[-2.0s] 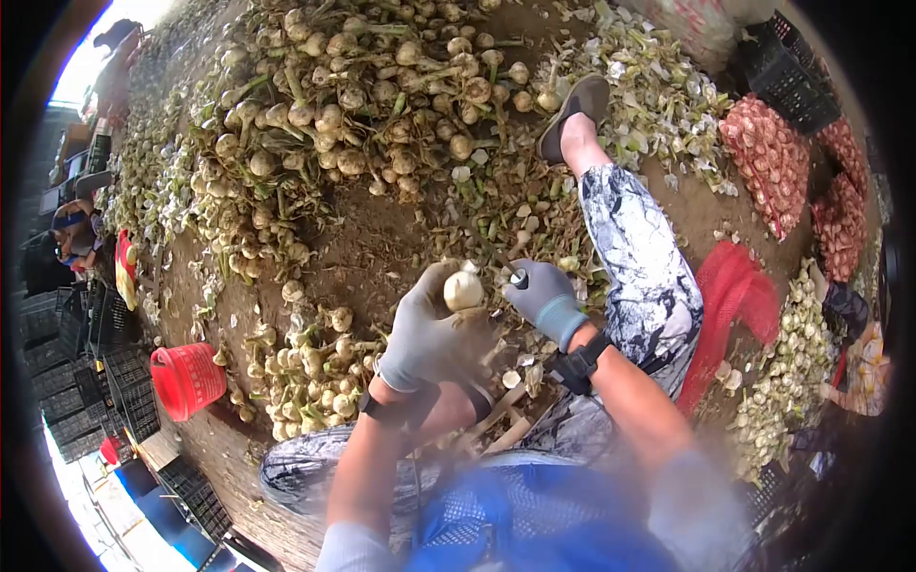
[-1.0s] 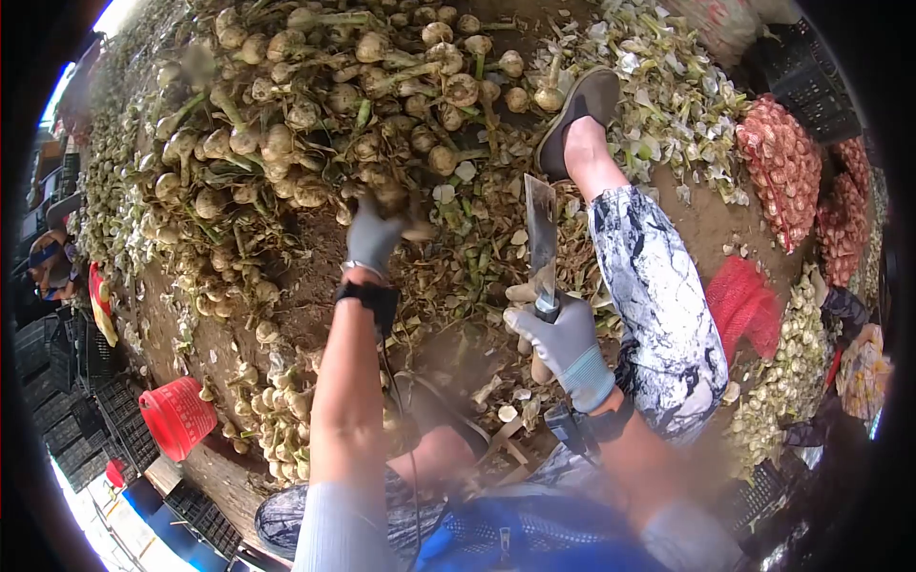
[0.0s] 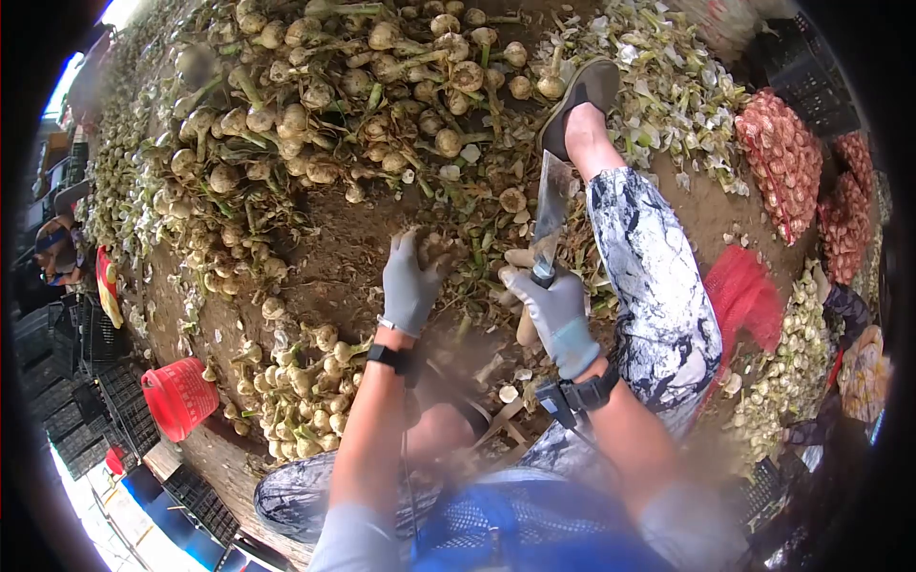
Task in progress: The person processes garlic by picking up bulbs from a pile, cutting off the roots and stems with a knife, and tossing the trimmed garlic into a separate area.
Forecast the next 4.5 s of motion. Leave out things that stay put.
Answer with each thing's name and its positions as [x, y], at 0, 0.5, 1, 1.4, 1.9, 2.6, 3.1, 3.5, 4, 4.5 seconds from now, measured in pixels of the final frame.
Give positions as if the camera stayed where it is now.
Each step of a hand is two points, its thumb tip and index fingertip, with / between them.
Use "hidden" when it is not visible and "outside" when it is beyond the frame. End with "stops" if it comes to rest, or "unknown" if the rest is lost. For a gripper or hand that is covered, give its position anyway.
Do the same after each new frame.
broad-bladed knife: [550, 217] [516, 248] [434, 357] [497, 303] [519, 248] [598, 212] [552, 238] [437, 360] [505, 303] [499, 253]
garlic bulb: [432, 249] [452, 311] [446, 327] [440, 361] hidden hidden hidden hidden hidden hidden
garlic bulb: [394, 162] [394, 162] [394, 162] [394, 162] [394, 162] [467, 166] [488, 316] [442, 336] [449, 377] hidden
left hand: [444, 258]/[423, 232] [469, 338]/[452, 282] [452, 358]/[432, 307] [452, 382]/[448, 348] [351, 407]/[342, 395] [465, 169]/[466, 156] [515, 340]/[489, 289] [458, 380]/[434, 315] [477, 398]/[459, 352] [361, 401]/[350, 376]
right hand: [505, 276]/[507, 262] [485, 318]/[478, 297] [506, 345]/[482, 327] [502, 319]/[505, 308] [501, 325]/[496, 311] [541, 260]/[539, 247] [509, 300]/[504, 286] [507, 352]/[494, 343] [507, 314]/[504, 308] [494, 321]/[499, 319]

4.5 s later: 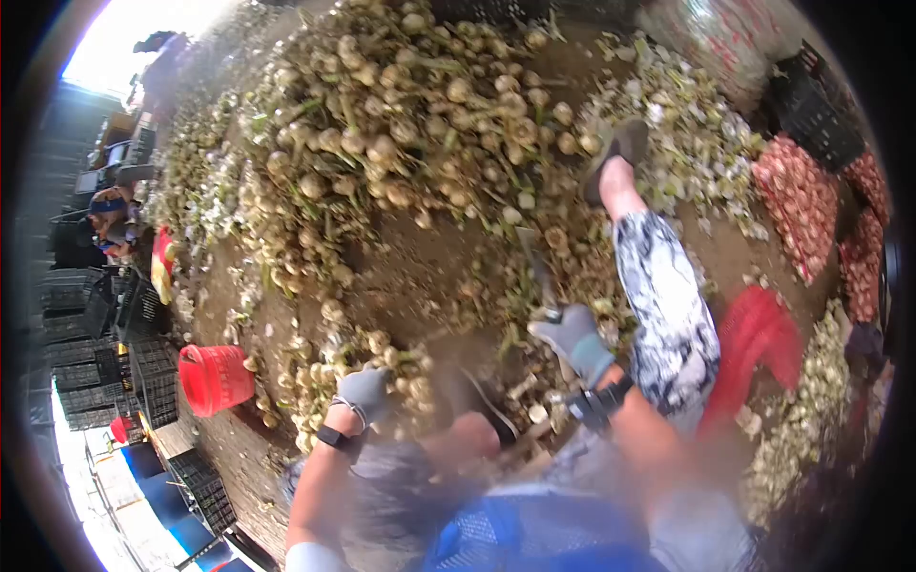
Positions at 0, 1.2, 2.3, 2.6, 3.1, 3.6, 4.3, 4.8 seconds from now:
broad-bladed knife: [541, 272] [569, 249] [456, 348] [443, 352] [497, 314] [508, 306] [559, 234] [591, 215]
left hand: [408, 386]/[402, 364] [506, 211]/[492, 195] [472, 369]/[462, 327] [475, 362]/[465, 320] [466, 354]/[448, 316] [468, 367]/[449, 320] [404, 331]/[396, 309] [482, 221]/[472, 206]
right hand: [533, 327]/[537, 327] [541, 299]/[543, 297] [497, 347]/[490, 327] [504, 348]/[488, 334] [525, 333]/[522, 323] [535, 335]/[536, 327] [528, 289]/[527, 285] [553, 253]/[552, 251]

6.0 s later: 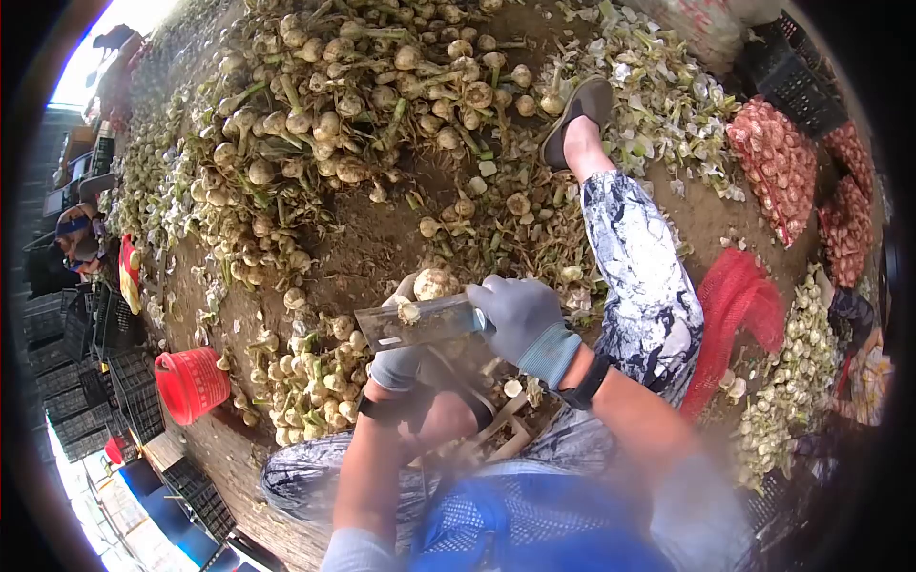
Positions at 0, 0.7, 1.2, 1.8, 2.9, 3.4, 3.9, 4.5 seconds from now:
broad-bladed knife: [422, 322] [461, 288] [447, 277] [532, 183] [429, 320] [432, 296] [521, 197] [492, 223]
garlic bulb: [435, 286] [434, 315] [423, 316] hidden hidden hidden hidden hidden
garlic bulb: [428, 226] [428, 226] [428, 226] [428, 226] [435, 298] [426, 318] hidden hidden
garlic bulb: hidden hidden hidden hidden hidden hidden [433, 260] [458, 273]
left hand: [450, 318]/[428, 274] [443, 332]/[445, 300] [420, 312]/[432, 302] [410, 233]/[400, 231] [441, 326]/[428, 287] [438, 347]/[447, 336] [387, 321]/[376, 306] [470, 289]/[456, 258]
right hand: [485, 314]/[472, 293] [501, 295]/[497, 290] [443, 317]/[439, 300] [499, 239]/[500, 232] [495, 312]/[477, 297] [483, 321]/[479, 311] [512, 258]/[517, 252] [470, 278]/[471, 266]

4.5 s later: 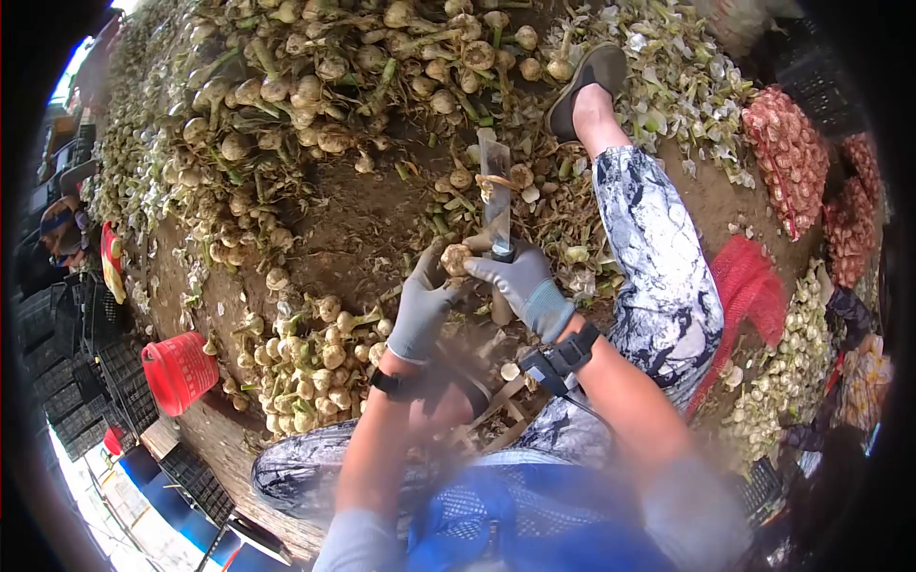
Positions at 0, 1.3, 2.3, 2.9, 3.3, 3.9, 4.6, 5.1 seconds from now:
broad-bladed knife: [495, 200] [489, 275] [495, 214] [433, 317] [443, 321] [822, 297] hidden hidden
garlic bulb: [457, 259] [360, 336] hidden hidden hidden hidden hidden hidden
garlic bulb: hidden hidden [463, 286] [445, 284] [445, 295] [490, 533] [346, 571] [337, 552]
left hand: [470, 276]/[453, 238] [391, 361]/[395, 344] [480, 304]/[464, 267] [459, 315]/[436, 272] [455, 334]/[438, 294] [506, 518]/[491, 470] [351, 551]/[329, 521] [335, 516]/[323, 483]
right hand: [469, 263]/[470, 248] [518, 302]/[518, 294] [487, 284]/[488, 266] [504, 319]/[494, 305] [501, 311]/[493, 305] [760, 355]/[737, 350] unknown

